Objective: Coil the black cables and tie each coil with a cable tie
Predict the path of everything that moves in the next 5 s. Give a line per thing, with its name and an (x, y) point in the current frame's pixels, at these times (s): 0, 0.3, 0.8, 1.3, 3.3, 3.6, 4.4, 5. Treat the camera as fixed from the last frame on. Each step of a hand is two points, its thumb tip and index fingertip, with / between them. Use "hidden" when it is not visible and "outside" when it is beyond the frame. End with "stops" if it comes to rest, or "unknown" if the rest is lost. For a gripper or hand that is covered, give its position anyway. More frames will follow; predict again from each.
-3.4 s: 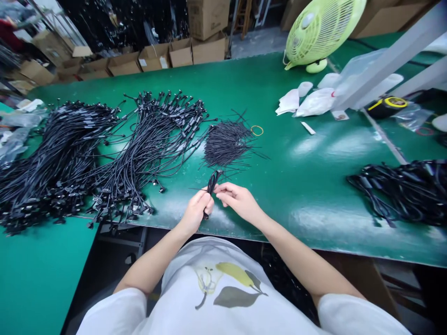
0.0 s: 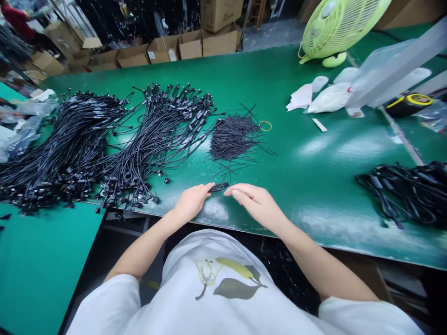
black cable: (217, 188) (219, 198) (290, 174) hidden hidden hidden hidden hidden
black cable: hidden hidden hidden hidden (201, 142) (198, 204) (203, 181) (204, 182)
left hand: (213, 196)/(218, 186) (217, 199)/(221, 192) (185, 177)/(185, 162) (147, 164)/(152, 162) (130, 181)/(134, 187) (185, 180)/(189, 180) (187, 170)/(194, 170) (190, 179)/(201, 194)
right hand: (228, 193)/(222, 196) (221, 202)/(219, 194) (282, 188)/(277, 179) unknown

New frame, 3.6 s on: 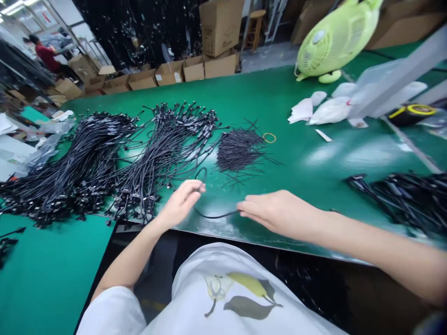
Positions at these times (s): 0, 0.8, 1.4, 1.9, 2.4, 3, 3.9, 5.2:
black cable: (210, 216) (213, 193) (215, 194) (208, 192) (213, 194) (209, 198) (221, 199) (230, 222)
left hand: (196, 192)/(199, 192) (199, 182)/(204, 182) (201, 191)/(212, 206) (201, 189)/(204, 194) (190, 192)/(197, 197) (184, 193)/(193, 193) (209, 203)/(211, 212) (236, 223)/(237, 232)

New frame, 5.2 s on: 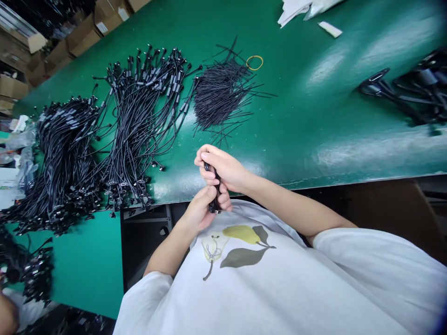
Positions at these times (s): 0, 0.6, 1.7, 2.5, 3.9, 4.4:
black cable: (214, 186) (216, 194) (184, 153) (201, 188) (191, 153) (205, 159)
black twist tie: hidden hidden (208, 99) hidden (192, 160) (204, 166)
left hand: (219, 186)/(225, 192) (224, 190)/(223, 193) (186, 157)/(193, 165) (206, 178)/(210, 183) (191, 161)/(204, 157) (200, 177)/(215, 177)
right hand: (200, 154)/(202, 159) (228, 189)/(215, 183) (208, 100)/(209, 101) (205, 185)/(203, 182) (190, 165)/(205, 171) (202, 169)/(212, 177)

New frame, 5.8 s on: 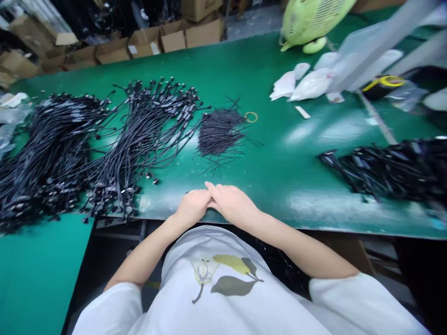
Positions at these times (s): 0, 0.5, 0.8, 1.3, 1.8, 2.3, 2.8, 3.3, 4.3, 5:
black cable: hidden hidden hidden hidden (100, 157) (135, 166) (150, 173) (187, 198) (184, 181) (167, 177)
left hand: (211, 200)/(211, 202) (165, 188)/(166, 179) (125, 184)/(122, 180) (102, 169)/(105, 163) (87, 205)/(96, 200) (59, 196)/(73, 191) (115, 181)/(123, 174) (177, 192)/(185, 201) (167, 177)/(181, 188) (138, 174)/(150, 169)
right hand: (205, 208)/(202, 191) (269, 188)/(258, 180) unknown

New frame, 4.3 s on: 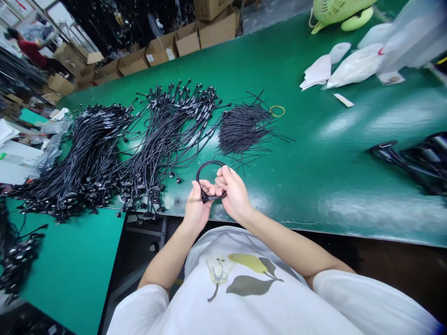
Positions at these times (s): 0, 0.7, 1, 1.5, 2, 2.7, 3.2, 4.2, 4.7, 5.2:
black cable: (210, 180) (193, 176) (191, 175) (202, 181) (205, 178) (217, 196) (229, 207) (233, 214) (237, 215) (224, 187)
left hand: (192, 176)/(207, 187) (166, 174)/(177, 169) (173, 176)/(181, 180) (190, 183)/(198, 184) (189, 177)/(197, 182) (220, 196)/(221, 207) (228, 201)/(238, 215) (237, 210)/(234, 219) (239, 215)/(237, 225) (226, 194)/(226, 202)
right hand: (222, 168)/(219, 178) (217, 197)/(214, 195) (230, 193)/(221, 180) (208, 196)/(214, 207) (216, 177)/(220, 168) (220, 178)/(209, 181) (222, 171)/(218, 179) (239, 208)/(241, 211) (242, 218)/(244, 218) (269, 143)/(272, 145)

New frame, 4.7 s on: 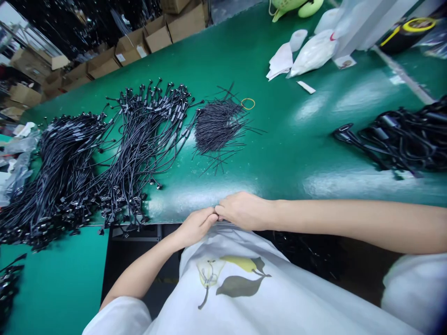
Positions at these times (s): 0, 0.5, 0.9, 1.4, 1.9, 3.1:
black cable: (217, 215) (201, 189) (199, 182) (205, 179) (194, 202) (189, 194)
black twist tie: hidden (238, 136) (253, 134) (200, 188) hidden (189, 194)
left hand: (218, 215)/(217, 225) (203, 196)/(205, 204) (199, 187)/(205, 189) (197, 191)/(203, 178) (200, 196)/(209, 195) (177, 181)/(203, 192)
right hand: (221, 217)/(225, 216) (239, 139)/(242, 141) (255, 141)/(257, 143) (204, 196)/(202, 193) (199, 203)/(197, 198) (189, 192)/(199, 199)

